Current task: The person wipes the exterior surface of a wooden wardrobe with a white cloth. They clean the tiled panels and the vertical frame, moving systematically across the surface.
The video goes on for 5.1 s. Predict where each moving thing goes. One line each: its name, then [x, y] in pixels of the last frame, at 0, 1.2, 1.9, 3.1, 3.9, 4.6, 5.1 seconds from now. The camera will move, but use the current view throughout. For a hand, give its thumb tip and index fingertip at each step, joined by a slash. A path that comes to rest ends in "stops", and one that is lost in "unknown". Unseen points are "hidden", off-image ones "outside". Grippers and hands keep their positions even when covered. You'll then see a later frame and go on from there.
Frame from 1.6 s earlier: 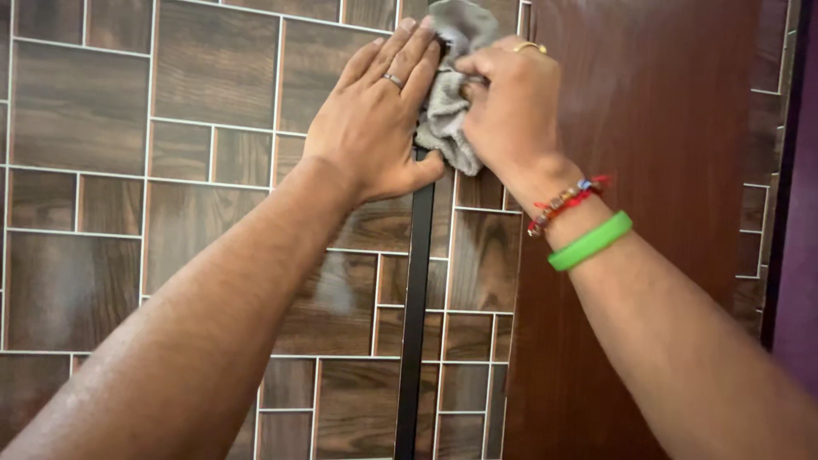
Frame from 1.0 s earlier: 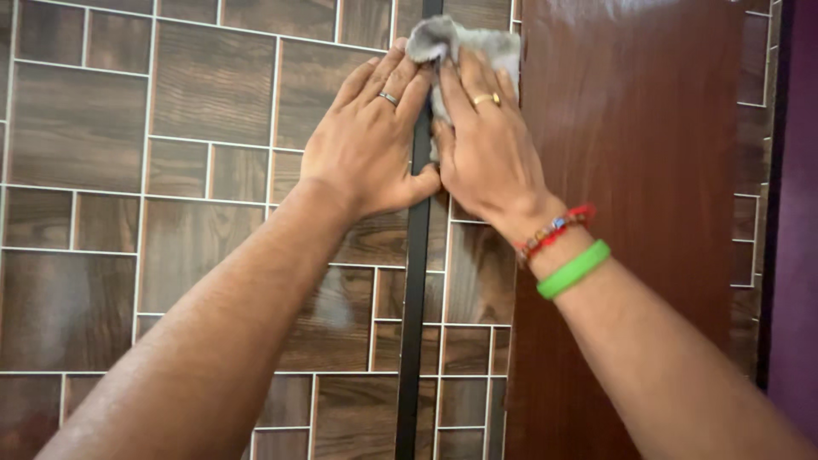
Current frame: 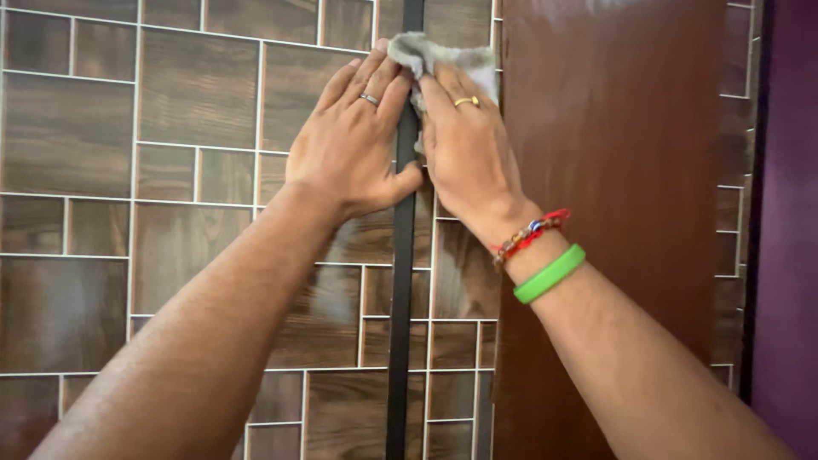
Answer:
white cleaning cloth: [442, 74] [463, 98] [456, 109] [480, 174] [466, 193] [471, 205] [475, 193]
left hand: [417, 165]/[401, 58] [383, 124]/[403, 60] [413, 178]/[412, 74] [413, 168]/[424, 70] [417, 173]/[425, 74] [416, 162]/[437, 91] [477, 269]/[479, 202]
right hand: [431, 110]/[426, 73] [439, 149]/[438, 106] [438, 153]/[438, 104] [457, 217]/[458, 166] [453, 238]/[453, 185] [442, 252]/[451, 198] [456, 243]/[462, 188]

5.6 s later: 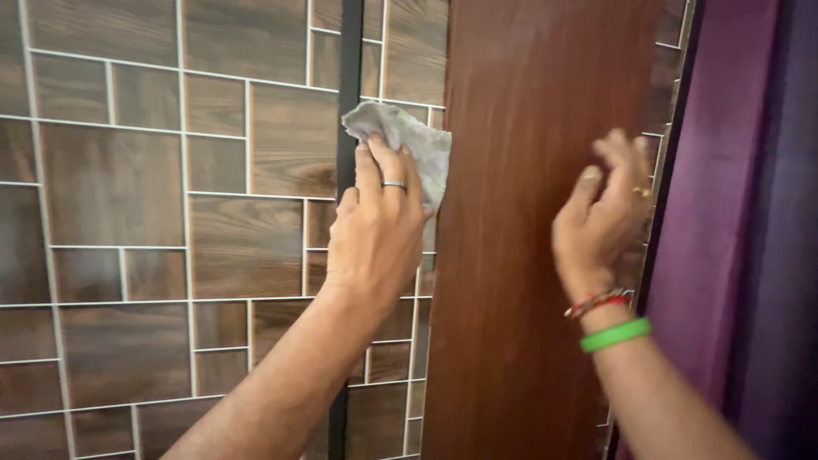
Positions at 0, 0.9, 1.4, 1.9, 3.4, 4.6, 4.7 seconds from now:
white cleaning cloth: [401, 151] [407, 202] [404, 212] [406, 219] [378, 238] [373, 310] [364, 291]
left hand: [426, 206]/[398, 146] [409, 255]/[397, 204] [401, 268]/[402, 211] [406, 272]/[414, 221] [378, 285]/[381, 235] [360, 363]/[377, 304] [361, 348]/[368, 288]
right hand: [588, 170]/[595, 149] [607, 165]/[625, 126] [610, 169]/[623, 126] unknown

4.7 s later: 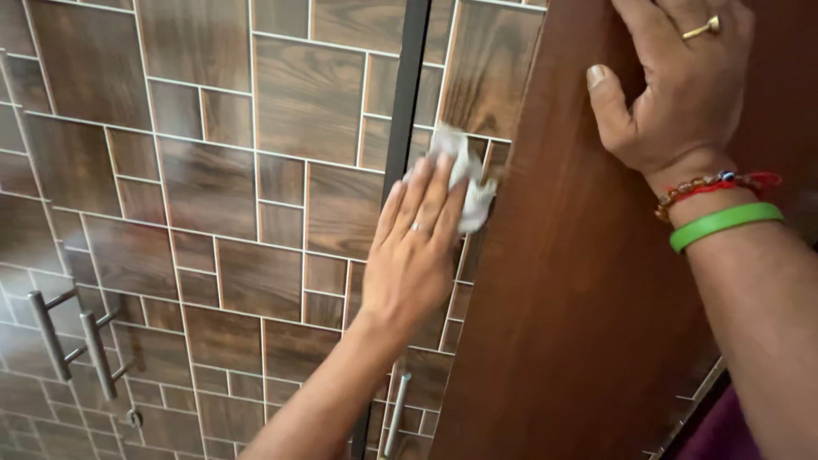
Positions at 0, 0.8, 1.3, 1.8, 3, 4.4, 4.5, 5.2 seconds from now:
white cleaning cloth: [456, 179] [423, 236] [428, 265] [431, 280] [436, 241] [425, 291] [426, 290] [439, 257]
left hand: [439, 234]/[460, 177] [423, 271]/[442, 233] [424, 297]/[452, 254] [420, 318]/[455, 269] [442, 285]/[459, 247] [433, 310]/[380, 276] [428, 318]/[376, 271] [424, 285]/[431, 266]
right hand: [616, 86]/[619, 25] [600, 80]/[622, 69] [605, 82]/[622, 53] [601, 92]/[608, 33] [607, 88]/[610, 37] [599, 82]/[608, 49] [601, 82]/[609, 52] [603, 80]/[615, 56]

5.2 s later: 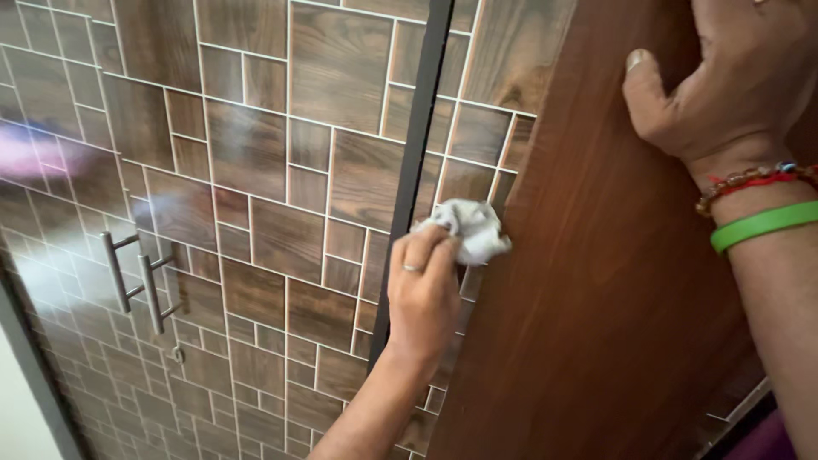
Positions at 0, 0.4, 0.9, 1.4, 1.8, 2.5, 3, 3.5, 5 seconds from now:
white cleaning cloth: [465, 233] [460, 240] [470, 235] [470, 241] [461, 255] [457, 296] [445, 312] [440, 310] [452, 275]
left hand: [446, 258]/[456, 239] [442, 264]/[450, 246] [454, 267]/[464, 244] [452, 269]/[464, 251] [439, 285]/[452, 260] [442, 323]/[459, 293] [437, 335]/[451, 304] [431, 329]/[446, 305] [440, 300]/[457, 271]
right hand: [670, 63]/[687, 37] [679, 60]/[689, 32] [680, 46]/[699, 34] [680, 52]/[698, 39] [686, 65]/[694, 30] [690, 62]/[697, 22] [676, 57]/[697, 32] [676, 41]/[696, 35] [692, 54]/outside

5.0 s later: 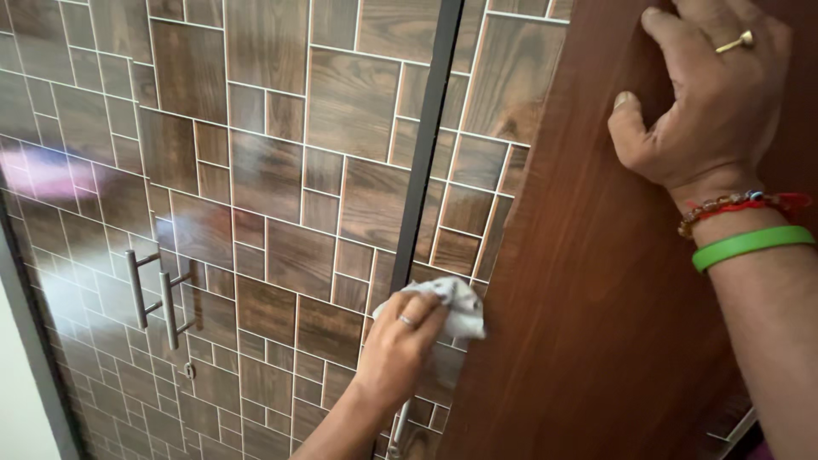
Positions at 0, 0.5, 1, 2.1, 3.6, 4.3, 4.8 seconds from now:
white cleaning cloth: [442, 307] [458, 262] [455, 260] [473, 302] [499, 294] [484, 222] [492, 212]
left hand: [431, 331]/[447, 304] [443, 283]/[444, 265] [444, 290]/[442, 265] [450, 316]/[458, 292] [475, 309]/[489, 286] [455, 242]/[465, 222] [464, 238]/[475, 215]
right hand: [651, 105]/[658, 55] [653, 109]/[659, 56] [652, 111]/[658, 58] [656, 117]/[661, 68] [675, 110]/[682, 58] [671, 105]/[680, 51] [671, 103]/[685, 49]

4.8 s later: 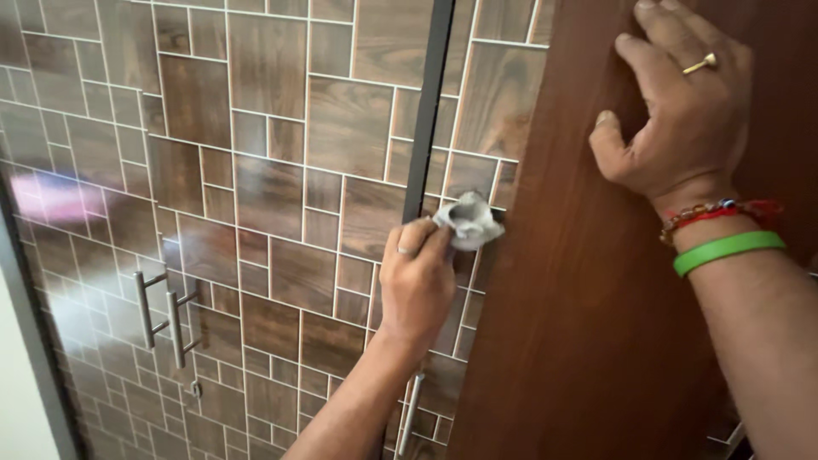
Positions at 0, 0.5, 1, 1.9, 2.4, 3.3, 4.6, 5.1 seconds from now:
white cleaning cloth: [468, 222] [481, 274] [504, 277] [471, 255] [465, 248] [468, 254] [487, 249] [485, 258]
left hand: [443, 247]/[451, 226] [448, 292]/[466, 271] [490, 295]/[491, 286] [426, 255]/[487, 157] [441, 277]/[488, 152] [432, 287]/[482, 163] stops
right hand: [625, 114]/[632, 65] [620, 113]/[633, 59] [501, 319]/[474, 276] [485, 267]/[486, 257] [477, 266]/[480, 235] [476, 272]/[481, 245] [483, 268]/[493, 242] [481, 277]/[493, 253]

